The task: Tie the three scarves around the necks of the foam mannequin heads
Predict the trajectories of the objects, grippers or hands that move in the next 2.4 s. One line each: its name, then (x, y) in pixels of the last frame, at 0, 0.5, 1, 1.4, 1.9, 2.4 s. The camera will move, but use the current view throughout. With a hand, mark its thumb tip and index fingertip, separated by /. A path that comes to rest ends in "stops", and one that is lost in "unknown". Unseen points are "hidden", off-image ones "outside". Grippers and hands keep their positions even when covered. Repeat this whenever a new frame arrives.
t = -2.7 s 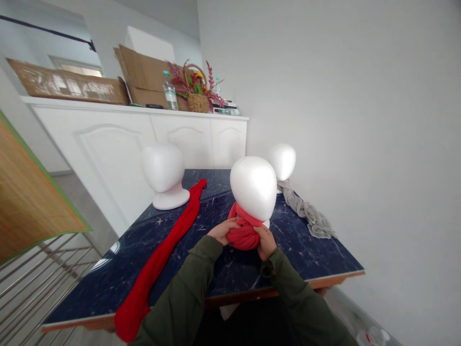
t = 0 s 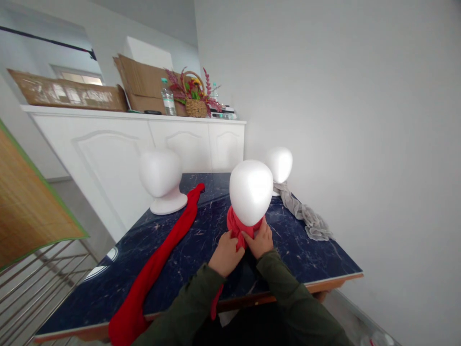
white foam mannequin head: (251, 197) (250, 196) (275, 187) (289, 181) stops
coral pink scarf: (240, 232) (241, 243) (270, 226) (287, 215) stops
long red scarf: (163, 254) (163, 254) (163, 254) (163, 254) (163, 254) (171, 240)
left hand: (241, 248)/(242, 250) (228, 230)/(228, 226) (262, 212)/(260, 206) (281, 205)/(274, 199) (277, 229)/(269, 220) (170, 250)/(161, 249)

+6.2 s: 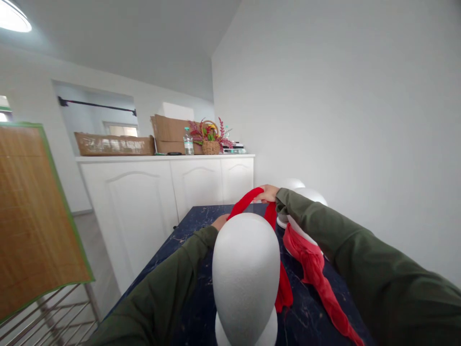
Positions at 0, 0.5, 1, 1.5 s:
long red scarf: (252, 195) (206, 285) (287, 300) outside
left hand: (230, 216)/(228, 217) (194, 288)/(192, 284) (196, 311)/(188, 333) outside
right hand: (255, 202)/(254, 203) (309, 278)/(308, 279) (322, 327)/(332, 330) outside

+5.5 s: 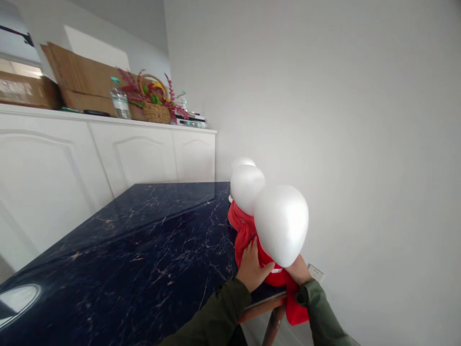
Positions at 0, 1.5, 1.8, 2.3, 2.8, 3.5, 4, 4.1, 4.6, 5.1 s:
white foam mannequin head: (280, 230) (275, 233) (275, 233) (275, 233) (275, 233) (275, 233) (275, 233) (275, 233) (282, 228) (252, 234)
long red scarf: (272, 272) (274, 274) (274, 274) (274, 274) (274, 274) (274, 274) (274, 274) (274, 274) (281, 278) (255, 317)
right hand: (277, 257)/(277, 241) (176, 297)/(169, 279) (176, 298)/(169, 280) (177, 297)/(169, 280) (176, 297)/(169, 280) (176, 296)/(170, 280) (208, 303)/(200, 296) (253, 293)/(250, 290) (292, 243)/(287, 240) (266, 263)/(256, 254)

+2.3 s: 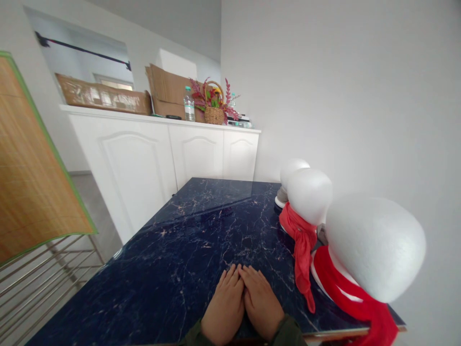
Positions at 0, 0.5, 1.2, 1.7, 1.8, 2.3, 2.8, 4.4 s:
white foam mannequin head: (372, 254) (372, 254) (372, 254) (372, 254) (372, 254) (375, 247) (390, 255) (235, 208)
long red scarf: (352, 296) (352, 296) (352, 296) (352, 296) (352, 296) (359, 305) outside (242, 263)
left hand: (238, 295)/(251, 274) (239, 295)/(252, 275) (238, 294)/(250, 273) (248, 293)/(254, 273) (263, 297)/(271, 277) (348, 279)/(342, 242) (330, 292)/(338, 257) (231, 247)/(224, 242)
right hand: (248, 291)/(238, 271) (248, 291)/(238, 272) (247, 290)/(238, 272) (285, 308)/(275, 298) (337, 314)/(330, 309) (376, 266)/(363, 260) (370, 287)/(349, 272) (242, 242)/(243, 257)

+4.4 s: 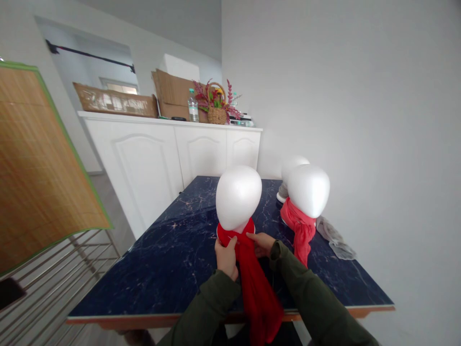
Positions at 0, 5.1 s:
white foam mannequin head: (238, 202) (251, 202)
long red scarf: (245, 252) (200, 229)
left hand: (235, 236)/(229, 232) (229, 220)/(230, 213)
right hand: (245, 233)/(246, 246) (241, 231)/(247, 219)

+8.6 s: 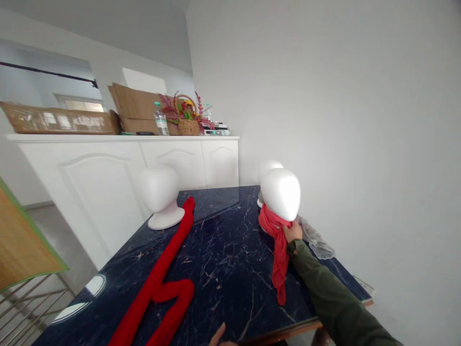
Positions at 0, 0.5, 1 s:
white foam mannequin head: (280, 198) (244, 225) (241, 242)
coral pink scarf: (278, 235) (250, 286) (234, 306)
right hand: (282, 223)/(284, 220) (260, 269)/(257, 254) (253, 316)/(251, 300)

